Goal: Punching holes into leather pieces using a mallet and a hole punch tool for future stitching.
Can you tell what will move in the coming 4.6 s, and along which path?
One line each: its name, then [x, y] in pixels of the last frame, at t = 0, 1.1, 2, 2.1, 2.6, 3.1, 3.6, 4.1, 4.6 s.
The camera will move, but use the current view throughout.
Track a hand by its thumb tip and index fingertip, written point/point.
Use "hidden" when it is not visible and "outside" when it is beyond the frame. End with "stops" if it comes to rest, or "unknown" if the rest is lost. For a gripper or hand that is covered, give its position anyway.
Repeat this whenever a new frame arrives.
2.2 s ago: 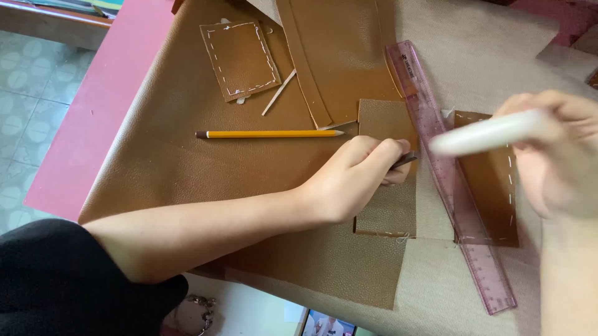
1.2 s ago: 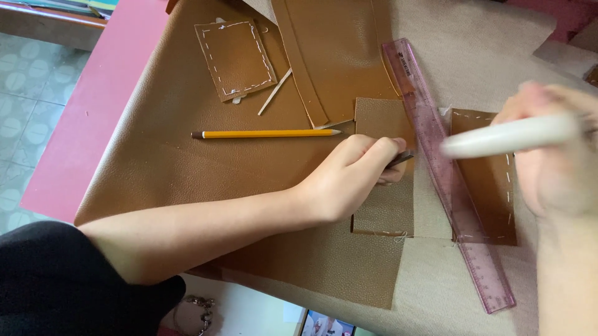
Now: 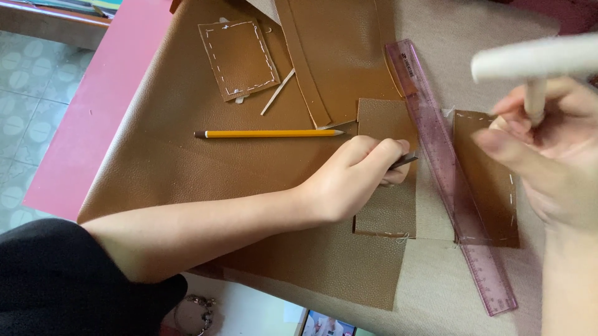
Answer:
small white mallet: [536, 67] [453, 133] [478, 185] [567, 147] [460, 155] [580, 130] [583, 133] [586, 133] [596, 124]
right hand: [478, 135]/[507, 112] [484, 97]/[477, 79] [476, 107]/[463, 92] [489, 100]/[458, 103] [469, 116]/[516, 169] [506, 105]/[553, 157] [508, 116]/[546, 158] [509, 111]/[546, 157] [501, 120]/[540, 157]

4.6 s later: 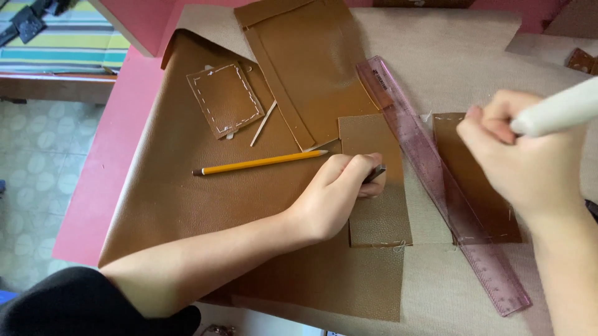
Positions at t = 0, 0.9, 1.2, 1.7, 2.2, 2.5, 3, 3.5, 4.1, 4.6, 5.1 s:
small white mallet: [559, 110] [409, 149] [525, 104] [402, 133] [394, 153] [400, 156] [394, 147] [399, 145] [440, 132] [448, 127] [400, 160]
metal hole punch: [374, 174] [365, 175] [366, 173] [361, 173] [357, 177] stops
left hand: [374, 158]/[352, 182] [364, 167]/[351, 186] [372, 158]/[351, 188] [365, 162]/[349, 190] [364, 159]/[356, 187] [368, 159]/[353, 188] [362, 170]/[346, 192] [361, 169]/[345, 191] [366, 163]/[344, 190] stops
right hand: [472, 117]/[512, 149] [463, 129]/[469, 160] [455, 115]/[524, 150] [451, 135]/[461, 162] [469, 143]/[465, 157] [467, 137]/[478, 160] [472, 134]/[485, 155] [466, 131]/[483, 159] [461, 140]/[487, 164] [461, 136]/[486, 160] [468, 137]/[471, 159]

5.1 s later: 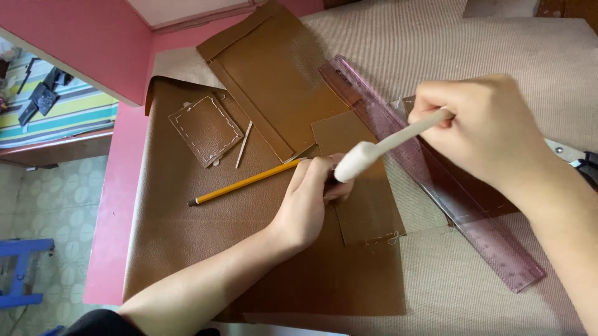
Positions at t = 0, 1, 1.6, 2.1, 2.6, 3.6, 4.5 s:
small white mallet: [376, 151] hidden hidden outside [480, 131] [463, 98] [480, 139]
metal hole punch: [331, 179] [340, 175] [340, 168] [348, 170] [342, 173] [305, 161] [315, 179]
left hand: [338, 165]/[322, 190] [339, 162]/[324, 200] [337, 160]/[327, 196] [341, 161]/[323, 193] [337, 164]/[314, 193] [276, 125]/[337, 192] [322, 187]/[319, 191]

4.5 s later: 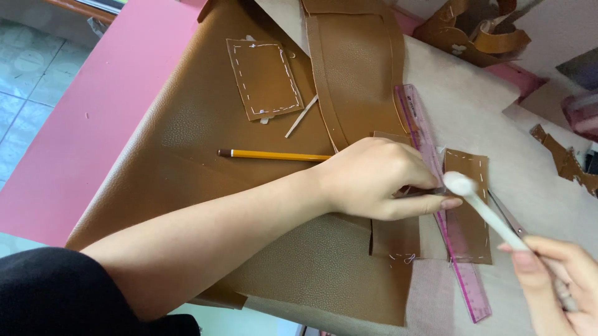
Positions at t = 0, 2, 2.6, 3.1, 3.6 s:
small white mallet: [477, 203] hidden [477, 170] [489, 169] [462, 171]

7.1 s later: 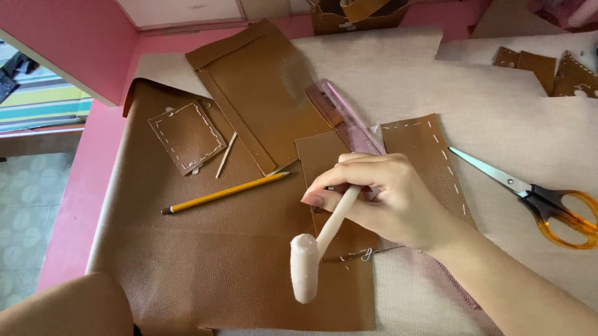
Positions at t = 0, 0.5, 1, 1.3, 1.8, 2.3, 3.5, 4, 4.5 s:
small white mallet: [318, 248] [314, 251] [326, 264] [337, 256] [337, 256] [337, 256] [332, 255] [330, 261] [326, 265]
right hand: [314, 205]/[310, 200] [314, 207]/[309, 201] [313, 217]/[308, 212] [316, 210]/[311, 205] [315, 211]/[312, 205] [315, 212]/[311, 206] stops

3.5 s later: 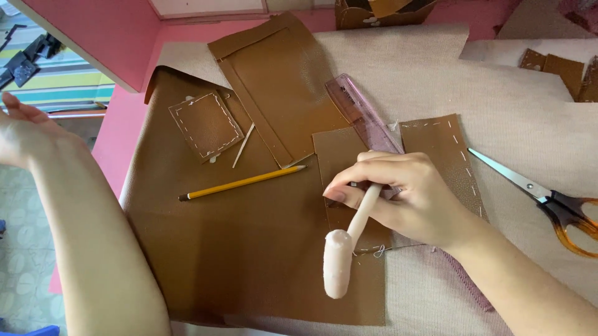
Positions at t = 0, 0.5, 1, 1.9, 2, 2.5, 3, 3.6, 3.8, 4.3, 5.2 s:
small white mallet: [349, 243] [345, 248] [342, 252] [325, 248] [344, 241] [378, 155] [360, 149] [400, 132] [398, 123] [349, 146] [412, 121]
metal hole punch: [354, 185] [354, 186] [354, 186] [344, 189] [343, 190] [342, 191] [338, 183] [332, 173] [333, 171] [334, 174] [332, 177]
left hand: outside outside/[4, 111] [267, 96]/[262, 77] [344, 205]/[325, 208] [342, 204]/[340, 207] [351, 215]/[343, 219] [353, 204]/[311, 206] [350, 188]/[323, 184] [350, 188]/[329, 186] [350, 190]/[339, 189] [348, 190]/[333, 194]
right hand: [334, 200]/[330, 195] [335, 201]/[330, 198] [331, 200]/[330, 198] [329, 208]/[316, 178] [333, 208]/[323, 170] [376, 131]/[377, 132] [369, 133]/[368, 132] [387, 137]/[408, 156] [391, 144]/[438, 158] [388, 122]/[402, 162] [416, 104]/[419, 136]

